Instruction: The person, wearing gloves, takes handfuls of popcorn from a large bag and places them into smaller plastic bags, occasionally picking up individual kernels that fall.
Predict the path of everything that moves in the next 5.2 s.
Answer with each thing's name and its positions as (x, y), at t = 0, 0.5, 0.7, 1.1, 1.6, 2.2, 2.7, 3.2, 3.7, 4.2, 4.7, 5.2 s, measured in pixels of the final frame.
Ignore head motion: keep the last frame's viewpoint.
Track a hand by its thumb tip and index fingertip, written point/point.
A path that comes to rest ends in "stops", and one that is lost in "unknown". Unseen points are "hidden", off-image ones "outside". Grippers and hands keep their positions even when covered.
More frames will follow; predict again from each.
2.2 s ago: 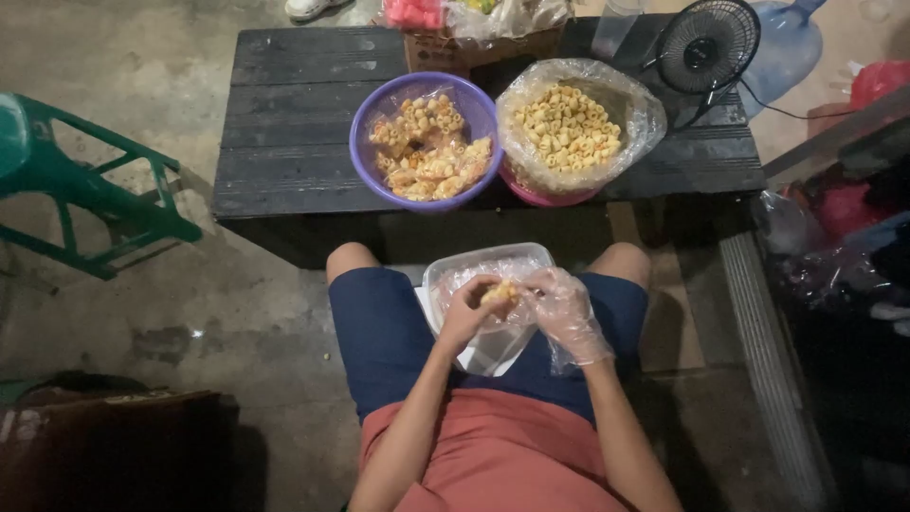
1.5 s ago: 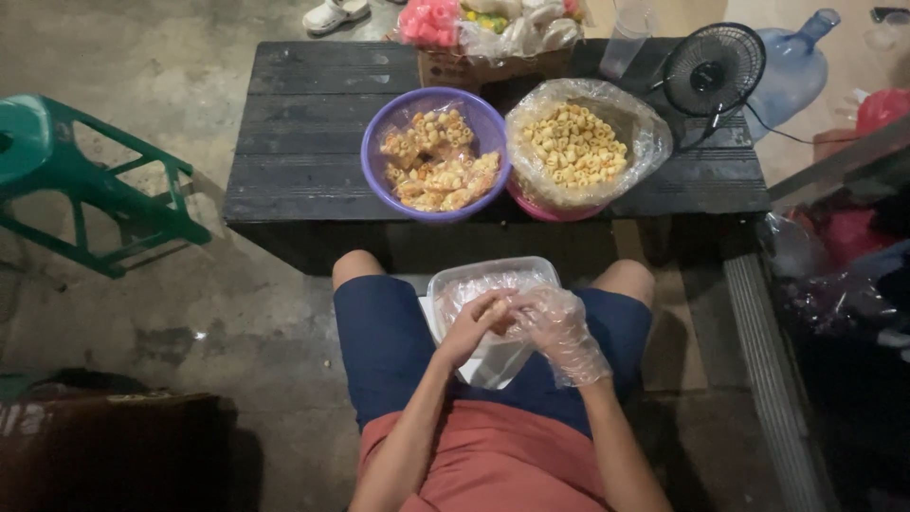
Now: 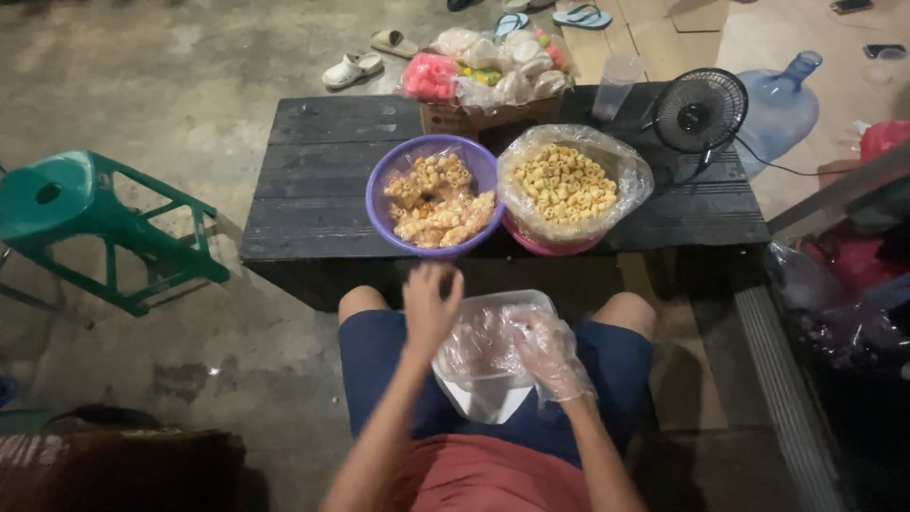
left hand: (459, 277)/(455, 273) (505, 365)/(494, 338) (507, 366)/(500, 330) (496, 346)/(487, 318) (489, 340)/(490, 337) (465, 330)/(466, 326) (499, 356)/(490, 321) (509, 365)/(492, 338) (509, 356)/(502, 326) (481, 332)/(496, 334) (502, 344)/(511, 341) (468, 307)/(493, 316)
right hand: (507, 322)/(514, 313) (507, 346)/(514, 338) (497, 343)/(502, 340) (502, 335)/(505, 328) (495, 334)/(502, 323) (507, 329)/(508, 332) (492, 340)/(493, 340) (484, 357)/(486, 349) (506, 351)/(509, 347) (516, 340)/(517, 342) (492, 357)/(501, 352) (554, 215)/(558, 210)

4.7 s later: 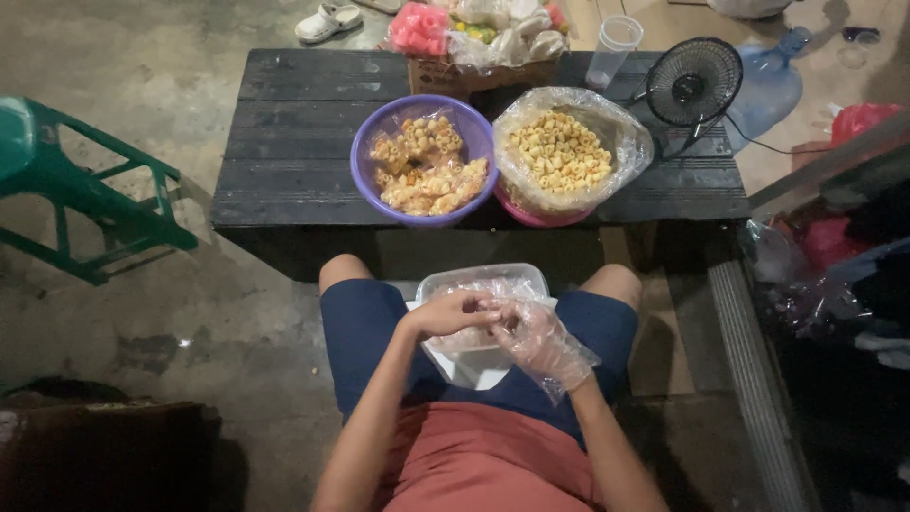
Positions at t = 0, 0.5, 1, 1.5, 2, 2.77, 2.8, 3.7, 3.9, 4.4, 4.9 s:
small clear plastic snack bag: (488, 317) (482, 306) (473, 299) (480, 298) (484, 298) (478, 297) (476, 296) (479, 305) (482, 304) (480, 301) (474, 302)
left hand: (499, 313)/(507, 310) (461, 275)/(484, 284) (464, 278)/(474, 267) (478, 288)/(477, 269) (487, 295)/(484, 272) (489, 300)/(476, 270) (489, 300)/(476, 269) (485, 312)/(483, 282) (483, 310)/(481, 280) (485, 309)/(477, 275) (480, 312)/(474, 273)
right hand: (489, 325)/(498, 320) (556, 180)/(560, 175) (559, 182)/(566, 164) (563, 171)/(560, 175) (560, 154)/(563, 160) (556, 149)/(560, 141) (557, 147)/(562, 137) (490, 295)/(496, 287) (487, 299)/(487, 290) (504, 301)/(497, 274) (476, 302)/(481, 299)

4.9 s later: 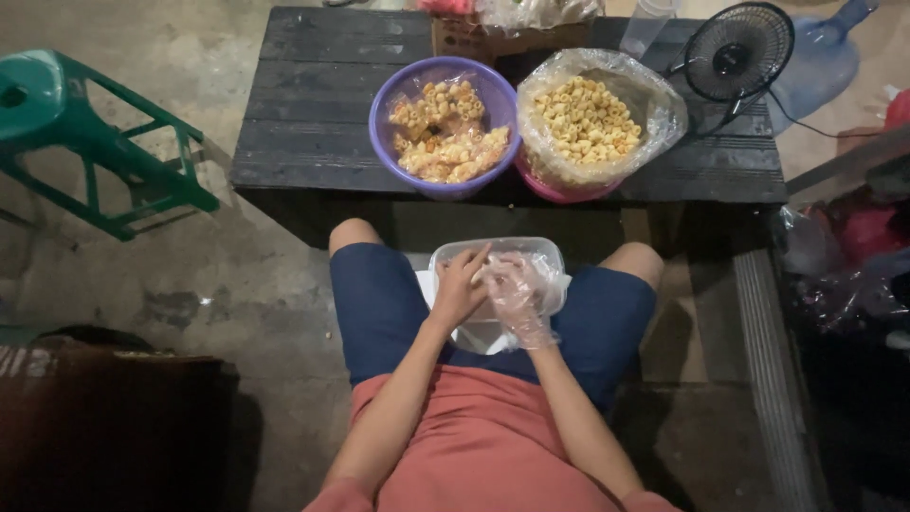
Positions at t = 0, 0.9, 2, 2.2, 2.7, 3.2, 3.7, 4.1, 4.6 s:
small clear plastic snack bag: (488, 274) (493, 272) (524, 256) (519, 271) (505, 284) (489, 264) (487, 266) (486, 271) (491, 263)
left hand: (493, 285)/(489, 245) (487, 257)/(483, 249) (522, 233)/(532, 256) (525, 252)/(526, 278) (516, 252)/(518, 268) (472, 226)/(499, 242) (470, 229)/(500, 237) (477, 234)/(503, 237) (509, 261)/(499, 233)
right hand: (489, 275)/(494, 272) (500, 272)/(506, 257) (532, 251)/(528, 256) (518, 266)/(519, 257) (504, 264)/(521, 247) (596, 135)/(601, 156) (571, 158)/(583, 147) (578, 121)/(591, 119) (581, 106)/(591, 114)

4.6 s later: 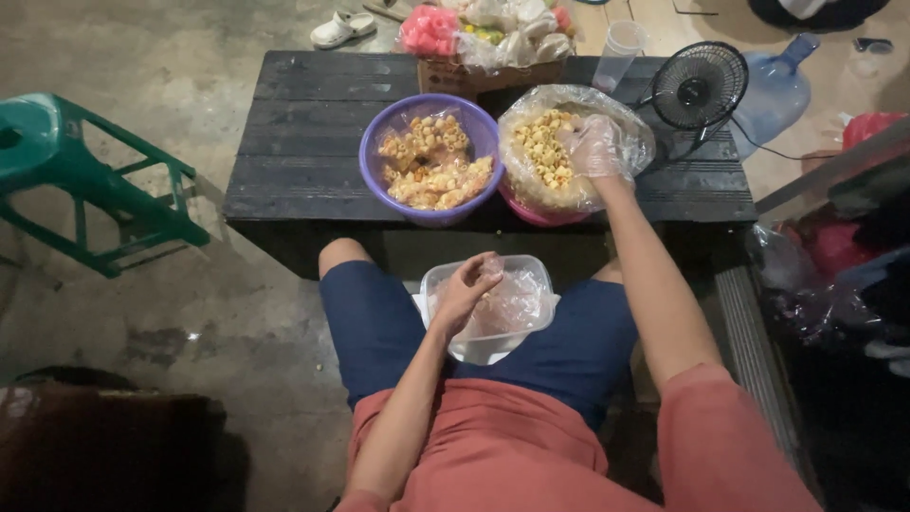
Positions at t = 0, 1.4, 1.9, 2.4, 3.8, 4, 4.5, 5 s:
left hand: (500, 277)/(490, 252) (508, 300)/(496, 267) (507, 301)/(497, 266) (496, 299)/(487, 261) (499, 288)/(488, 265) (500, 289)/(488, 268) (502, 285)/(497, 280) (504, 279)/(509, 278)
right hand: (561, 132)/(570, 140) (516, 281)/(514, 251) (506, 283)/(502, 266) (499, 300)/(497, 288) (500, 281)/(502, 270) (504, 281)/(505, 276) (512, 292)/(515, 290) (510, 285)/(507, 280)

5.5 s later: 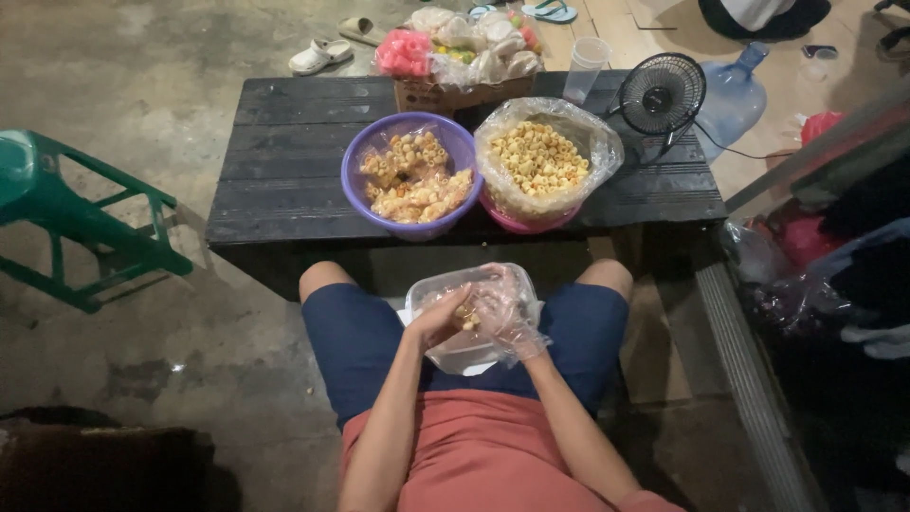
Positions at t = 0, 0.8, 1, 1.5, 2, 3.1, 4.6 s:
small clear plastic snack bag: (468, 313) (467, 305) (468, 307) (457, 301) (461, 302) (461, 292) (465, 300)
left hand: (478, 283)/(480, 285) (485, 287)/(491, 285) (486, 293)/(493, 288) (451, 264)/(474, 269) (442, 262)/(477, 270) (479, 282)/(476, 259) (484, 309)/(476, 277)
right hand: (477, 294)/(488, 265) (469, 301)/(478, 300) (468, 305)/(484, 303) (493, 200)/(505, 208) (519, 198)/(537, 185) (526, 150)/(537, 157) (487, 287)/(486, 269)

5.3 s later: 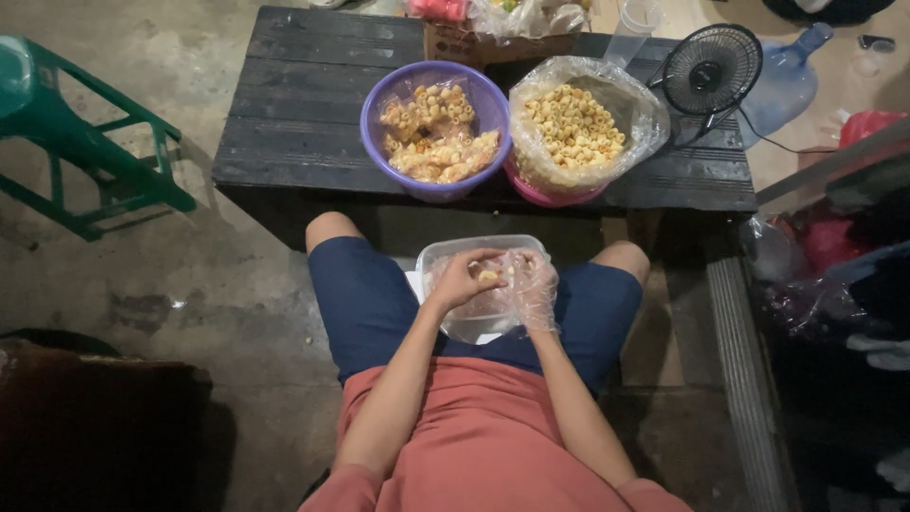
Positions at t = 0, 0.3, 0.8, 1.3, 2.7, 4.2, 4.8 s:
small clear plastic snack bag: (489, 272) (489, 271) (490, 267) (479, 265) (480, 262) (476, 249) (485, 254)
left hand: (508, 287)/(505, 252) (508, 285)/(505, 251) (502, 281)/(498, 250) (501, 274)/(493, 242) (496, 261)/(492, 248) (485, 251)/(479, 242) (488, 256)/(484, 250)
right hand: (516, 256)/(515, 254) (523, 251)/(514, 251) (514, 264)/(510, 248) (489, 271)/(496, 249) (499, 252)/(507, 247) (492, 258)/(501, 254) (490, 255)/(496, 252)

